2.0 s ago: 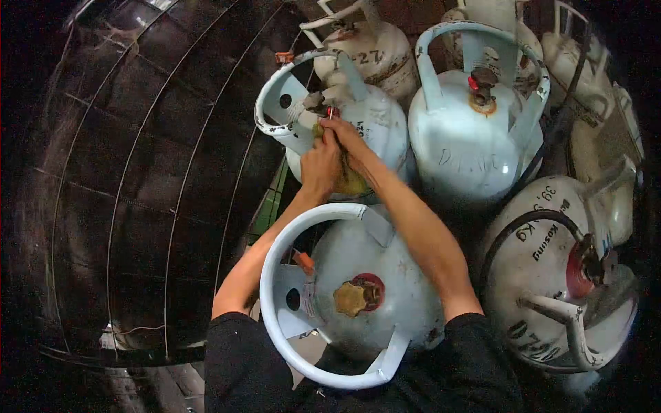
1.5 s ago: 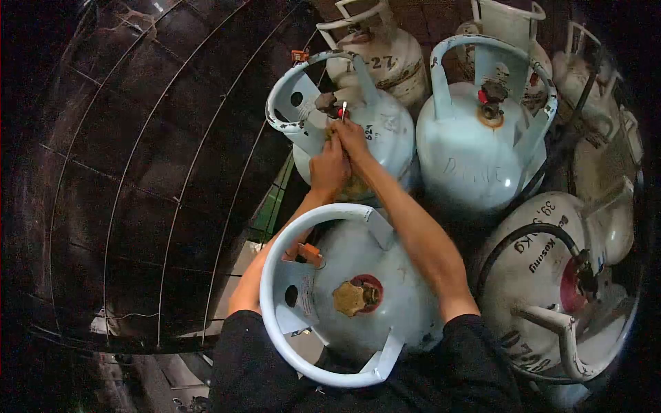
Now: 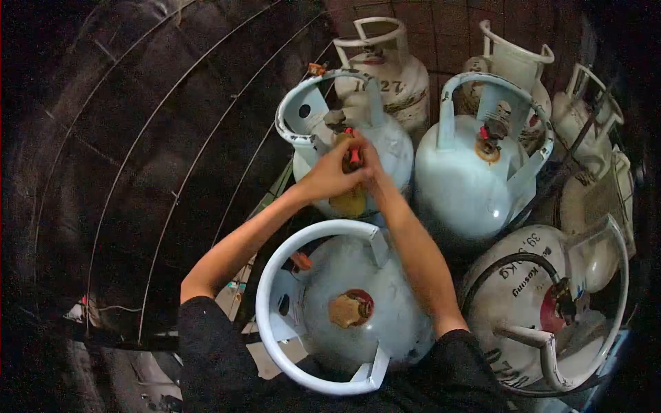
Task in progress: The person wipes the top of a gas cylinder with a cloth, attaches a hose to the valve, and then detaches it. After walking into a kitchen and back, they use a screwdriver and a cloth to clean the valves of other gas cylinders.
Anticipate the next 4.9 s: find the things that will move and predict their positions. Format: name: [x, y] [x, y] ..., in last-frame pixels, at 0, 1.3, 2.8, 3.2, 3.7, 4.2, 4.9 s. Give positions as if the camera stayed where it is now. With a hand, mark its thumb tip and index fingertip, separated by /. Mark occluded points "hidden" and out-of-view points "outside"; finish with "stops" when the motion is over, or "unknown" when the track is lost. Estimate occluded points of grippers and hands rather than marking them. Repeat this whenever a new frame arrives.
yellow cloth: [349, 198] [366, 190] [360, 180] [357, 180] [355, 185] [397, 199] [387, 202]
red-handled screwdriver: [353, 153] [364, 125] [203, 178] [236, 195] [293, 170] [358, 156] [366, 148]
left hand: [368, 164]/[362, 141] [405, 124]/[398, 122] [212, 150]/[222, 174] [245, 171]/[252, 196] [305, 152]/[305, 167] [374, 191]/[375, 182] [392, 186]/[396, 170]
right hand: [356, 133]/[344, 134] [383, 137]/[390, 129] [348, 137]/[359, 129] [345, 135]/[351, 124] [351, 136]/[359, 130] [360, 146]/[356, 164] [365, 144]/[364, 152]

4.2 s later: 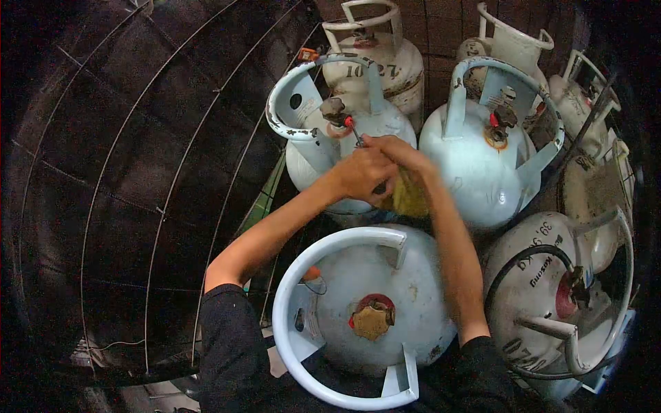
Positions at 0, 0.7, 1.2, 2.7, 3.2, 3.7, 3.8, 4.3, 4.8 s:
yellow cloth: [409, 194] [396, 196] [390, 189] [387, 203] [378, 203] [361, 203] stops
red-handled screwdriver: [365, 149] [370, 139] [369, 136] [365, 145] [352, 150] [342, 159] [341, 166] [344, 150] [345, 150]
left hand: [385, 187]/[386, 177] [401, 179]/[406, 162] [401, 175]/[401, 162] [390, 188]/[390, 170] [370, 188]/[372, 173] [351, 187]/[352, 173] [347, 184]/[340, 161] [349, 171]/[341, 157] [347, 173]/[342, 155]
right hand: [366, 137]/[361, 157] [368, 135]/[368, 143] [367, 142]/[369, 143] [371, 131]/[363, 144] [351, 141]/[349, 149] [344, 144]/[339, 156] stops

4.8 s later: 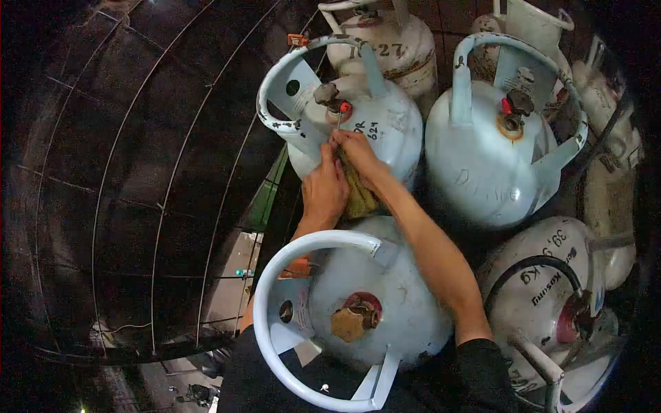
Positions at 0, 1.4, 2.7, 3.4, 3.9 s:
yellow cloth: [357, 192] [367, 193] [365, 187] [365, 187] [369, 174]
red-handled screwdriver: [338, 139] [347, 149] [346, 138] [349, 130] [354, 154]
left hand: [339, 164]/[333, 145] [358, 167]/[351, 143] [354, 152]/[348, 130] [354, 156]/[348, 134] [356, 168]/[359, 161]
right hand: [334, 131]/[329, 143] [343, 119]/[339, 141] [333, 117]/[334, 138] [349, 111]/[341, 122] [379, 110]/[367, 124]

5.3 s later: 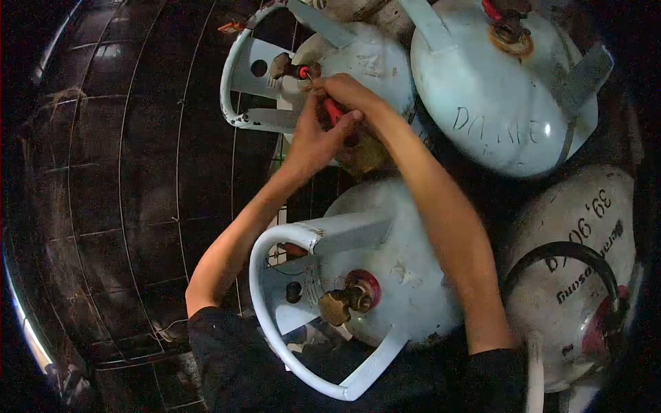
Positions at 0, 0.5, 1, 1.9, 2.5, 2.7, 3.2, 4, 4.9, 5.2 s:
yellow cloth: [362, 155] [385, 155] [393, 148] [407, 135] [397, 136] [393, 152] [381, 152] [364, 174] [332, 174] [359, 169]
red-handled screwdriver: [328, 103] [338, 83] [334, 80] [320, 73] [346, 77] [339, 91] [328, 86] [333, 106] [317, 117] [335, 107]
left hand: [357, 115]/[337, 93] [353, 78]/[337, 76] [330, 102]/[326, 84] [351, 83]/[348, 68] [320, 95]/[332, 89] [313, 81]/[334, 81] [311, 80]/[328, 68] [289, 138]/[296, 136] [235, 107]/[247, 113] [237, 105]/[246, 111]
right hand: [311, 84]/[316, 97] [348, 80]/[354, 84] [350, 81]/[361, 74] [369, 79]/[383, 72] [340, 94]/[360, 93] [335, 102]/[362, 103] [333, 92]/[348, 99] [323, 110]/[344, 113] [314, 113]/[325, 136] [329, 107]/[355, 128]

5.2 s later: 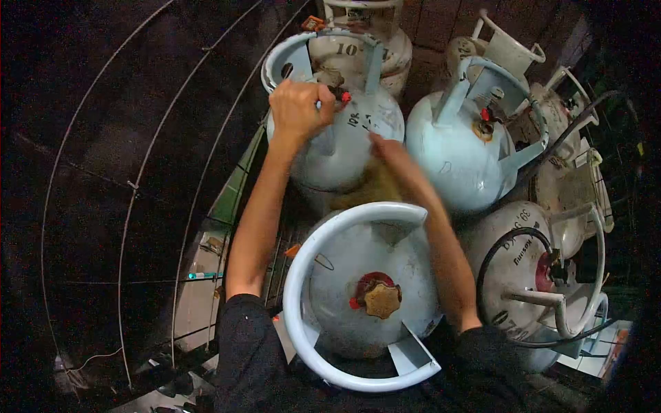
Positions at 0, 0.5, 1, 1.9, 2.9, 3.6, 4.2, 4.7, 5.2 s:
yellow cloth: [372, 188] [419, 168] [394, 182] [399, 191] [403, 198] [405, 194] [413, 180] [402, 190] [316, 157]
red-handled screwdriver: [371, 133] [355, 143] [394, 144] [404, 147] [407, 142] [408, 147] [434, 147] [346, 122] [278, 89]
left hand: [325, 87]/[317, 97] [328, 86]/[317, 98] [351, 95]/[355, 91] [358, 109]/[358, 97] [349, 53]/[348, 50] [336, 69]/[333, 61] [354, 63]/[347, 57] [333, 122]/[349, 102] [296, 167]/[285, 151]
right hand: [373, 131]/[374, 155] [359, 138]/[369, 147] [398, 149]/[391, 163] [409, 151]/[398, 164] [411, 149]/[400, 164] [409, 151]/[401, 165] [435, 139]/[414, 145] [402, 140]/[380, 141] [419, 101]/[424, 104]

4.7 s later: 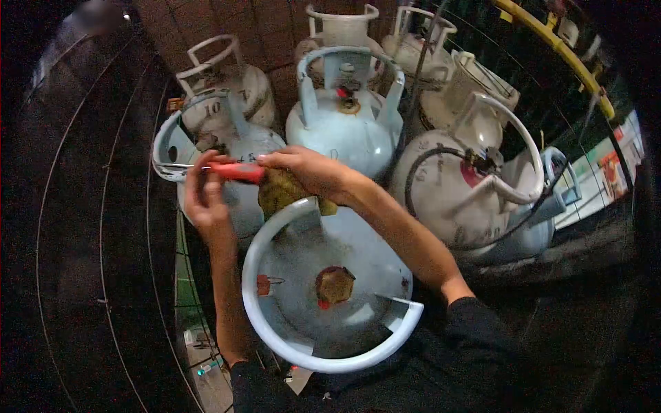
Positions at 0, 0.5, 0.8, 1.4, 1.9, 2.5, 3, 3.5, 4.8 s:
yellow cloth: [287, 192] [219, 208] [215, 278] [224, 235] [230, 116] [258, 172] [252, 182] [261, 192] [258, 197]
red-handled screwdriver: [219, 169] [167, 173] [181, 170] [214, 164] [248, 159] hidden hidden hidden hidden
black gas hose with brass fitting: [417, 77] [417, 77] [413, 85] [345, 58] [397, 100] [379, 115] [369, 123] [368, 120] [364, 127]
left hand: [209, 174]/[213, 154] [208, 222]/[197, 217] [214, 290]/[198, 284] [214, 245]/[220, 233] [219, 112]/[235, 104] [263, 179]/[255, 175] [261, 193]/[251, 189] [274, 199]/[266, 193] [266, 201]/[260, 199]
right hand: [263, 157]/[254, 168] [255, 123]/[265, 122] [390, 157]/[388, 146] [349, 34]/[362, 30] [351, 102]/[357, 113] [247, 153]/[246, 161] [246, 168]/[253, 158] [236, 160]/[244, 139] [257, 174]/[253, 161]

